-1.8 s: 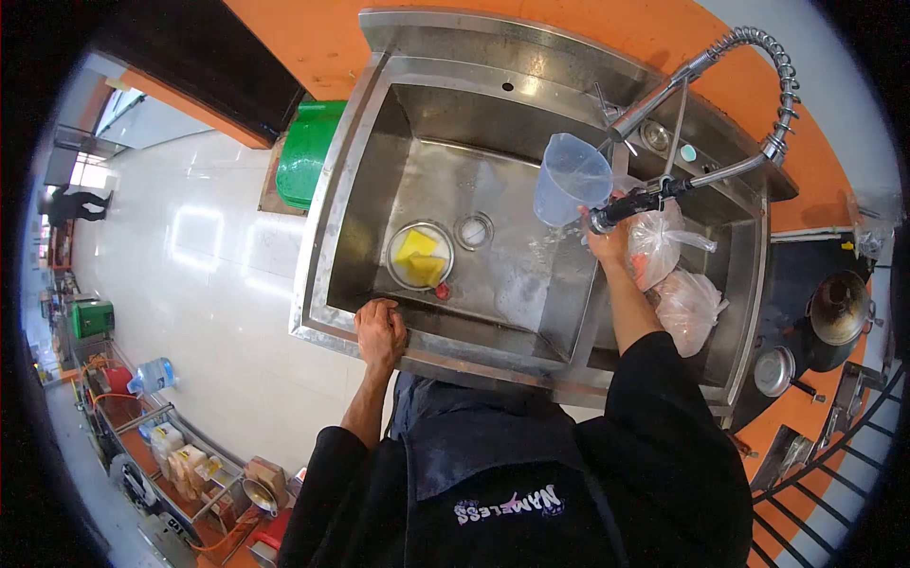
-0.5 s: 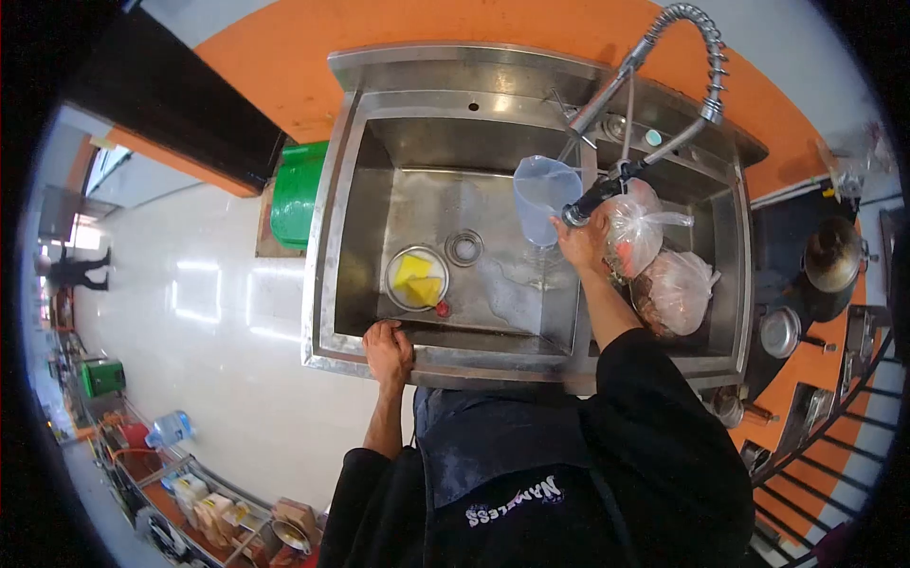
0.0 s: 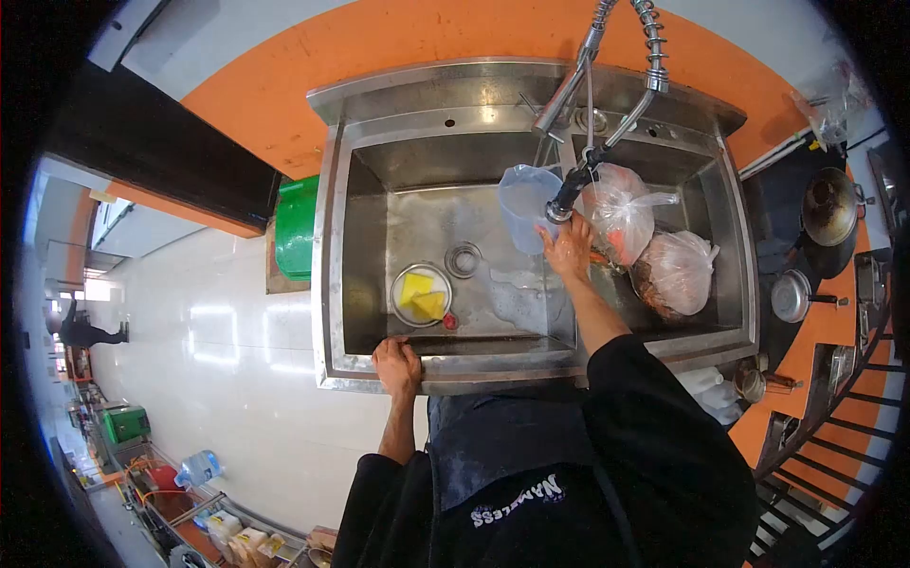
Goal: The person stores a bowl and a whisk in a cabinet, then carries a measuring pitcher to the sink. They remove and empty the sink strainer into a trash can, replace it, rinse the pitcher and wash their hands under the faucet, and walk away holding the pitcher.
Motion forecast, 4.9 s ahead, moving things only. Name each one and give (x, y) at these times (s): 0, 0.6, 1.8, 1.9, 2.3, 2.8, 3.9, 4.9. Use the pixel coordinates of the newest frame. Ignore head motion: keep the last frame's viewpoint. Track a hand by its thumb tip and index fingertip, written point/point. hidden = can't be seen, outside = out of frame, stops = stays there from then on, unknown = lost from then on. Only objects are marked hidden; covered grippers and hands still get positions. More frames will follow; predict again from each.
left hand: (403, 346)/(403, 340) (403, 346)/(402, 342) (529, 223)/(535, 228) (523, 220)/(523, 224) (519, 219)/(491, 210) (518, 222)/(490, 209) (518, 227)/(491, 223) (520, 241)/(495, 231)
right hand: (541, 230)/(562, 214) (543, 233)/(563, 219) (559, 238)/(564, 225) (564, 239)/(568, 223) (566, 232)/(575, 213) (563, 232)/(577, 213) (557, 236)/(571, 216) (555, 231)/(563, 213)

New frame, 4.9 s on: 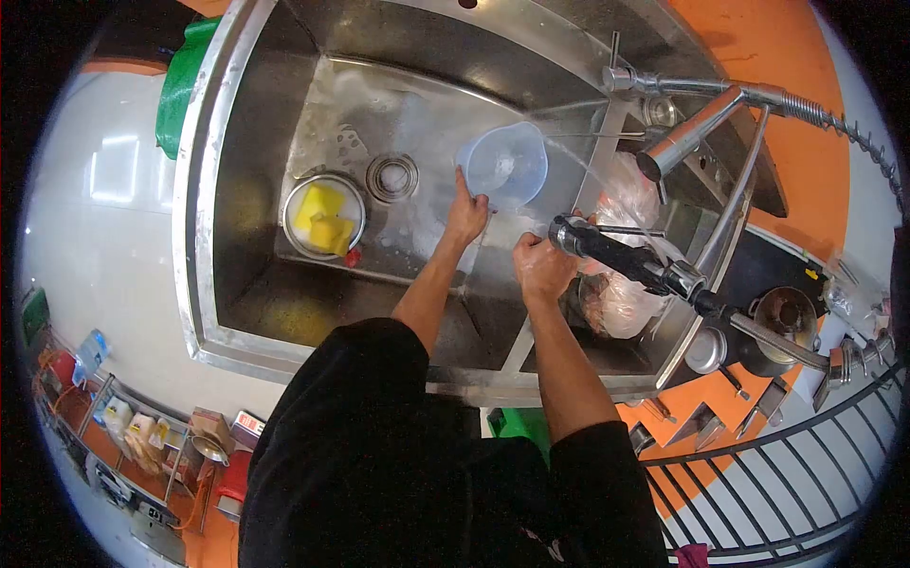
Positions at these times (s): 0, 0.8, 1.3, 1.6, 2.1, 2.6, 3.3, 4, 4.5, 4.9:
translucent blue plastic measuring pitcher: (506, 165) (505, 161) (504, 163) (506, 160) (506, 164) (509, 156) (512, 149) (510, 149) (489, 162) (477, 169)
left hand: (481, 197)/(452, 167) (484, 186)/(453, 162) (487, 220)/(462, 191) (509, 210)/(509, 197) (507, 206)/(501, 201) (511, 203)/(500, 196) (503, 196)/(494, 182) (482, 157)/(450, 134) (459, 188)/(456, 165) (451, 196)/(449, 175)

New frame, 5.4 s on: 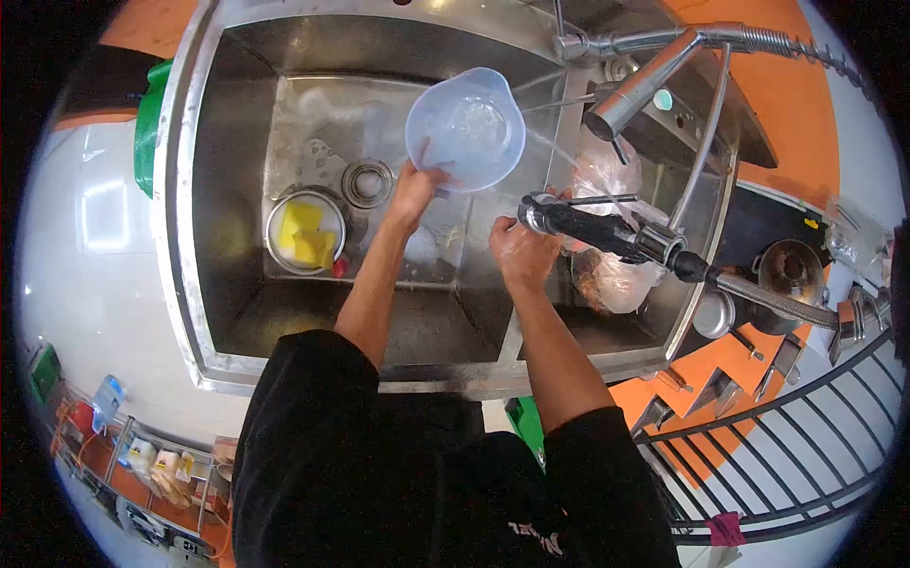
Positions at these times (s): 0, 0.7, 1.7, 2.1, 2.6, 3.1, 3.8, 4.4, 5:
translucent blue plastic measuring pitcher: (465, 131) (473, 127) (483, 147) (478, 152) stops
left hand: (445, 175)/(429, 141) (456, 173)/(442, 137) (451, 179)/(432, 152) (449, 183)/(426, 155) (448, 190)/(427, 159) (452, 191)/(428, 162) (467, 197)/(433, 174) (470, 191)/(438, 167) (471, 193)/(441, 169)
right hand: (516, 219)/(543, 194) (515, 220)/(540, 193) (520, 206)/(551, 196) (518, 199)/(554, 196) (514, 190)/(564, 196) (518, 190)/(557, 202) (525, 191)/(553, 201) (527, 193)/(551, 200) (528, 197)/(543, 198)

